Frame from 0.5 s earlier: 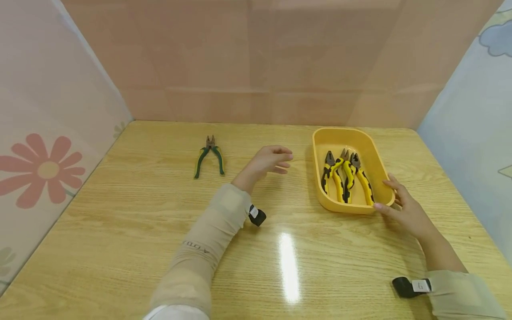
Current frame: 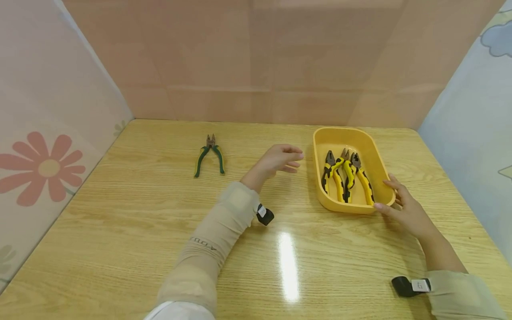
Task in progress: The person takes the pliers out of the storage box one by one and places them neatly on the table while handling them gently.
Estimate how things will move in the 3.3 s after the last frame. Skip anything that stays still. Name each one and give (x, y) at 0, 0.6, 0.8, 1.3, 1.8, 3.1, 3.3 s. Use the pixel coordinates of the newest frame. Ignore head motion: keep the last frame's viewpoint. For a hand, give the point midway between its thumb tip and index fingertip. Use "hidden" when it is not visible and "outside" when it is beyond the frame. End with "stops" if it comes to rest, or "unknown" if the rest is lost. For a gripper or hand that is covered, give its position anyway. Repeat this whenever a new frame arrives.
left hand: (308, 154) (318, 160) (322, 161) (330, 162) (339, 163) (352, 164) (354, 168)

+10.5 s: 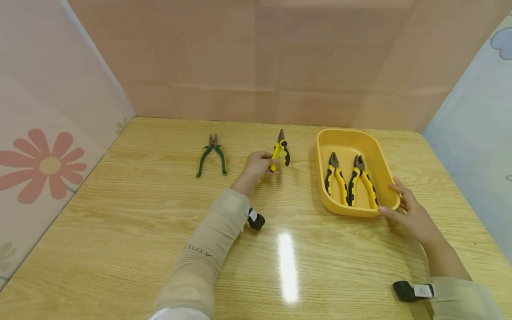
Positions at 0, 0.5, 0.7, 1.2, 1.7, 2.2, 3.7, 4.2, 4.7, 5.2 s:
small yellow and black needle-nose pliers: (281, 148) (272, 150) (269, 150) (263, 151) (256, 151) stops
left hand: (280, 159) (271, 159) (267, 159) (262, 159) (255, 159) (251, 159) stops

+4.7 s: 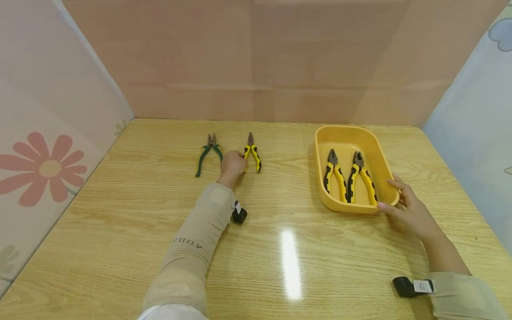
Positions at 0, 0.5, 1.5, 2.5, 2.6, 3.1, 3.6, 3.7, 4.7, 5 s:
left hand: (248, 158) (248, 159) (260, 156) (286, 159) (289, 159) (305, 161) (321, 162) (324, 163) (345, 167) (349, 167)

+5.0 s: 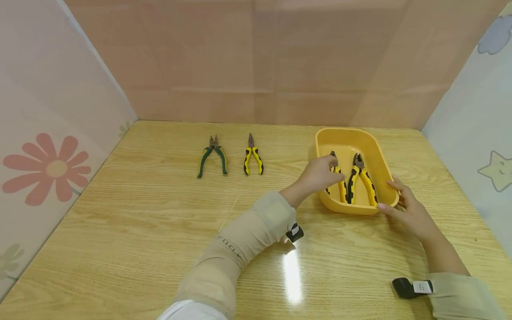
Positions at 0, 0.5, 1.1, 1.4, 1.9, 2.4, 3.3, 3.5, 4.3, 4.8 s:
left hand: (348, 169) (350, 171) (351, 184) stops

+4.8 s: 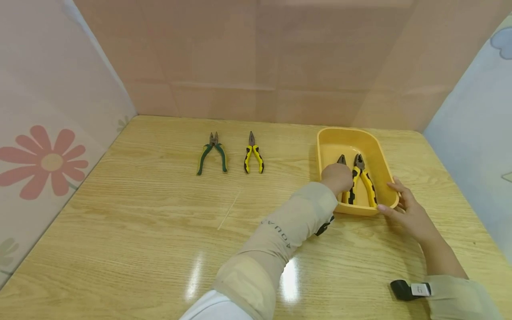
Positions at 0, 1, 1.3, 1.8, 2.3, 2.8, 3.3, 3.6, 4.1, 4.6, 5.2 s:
yellow and black diagonal cutting pliers: (342, 164) (346, 165) (348, 166) (343, 158) (338, 150) (325, 147) (312, 147) (305, 148) (295, 152) (289, 153) (287, 155)

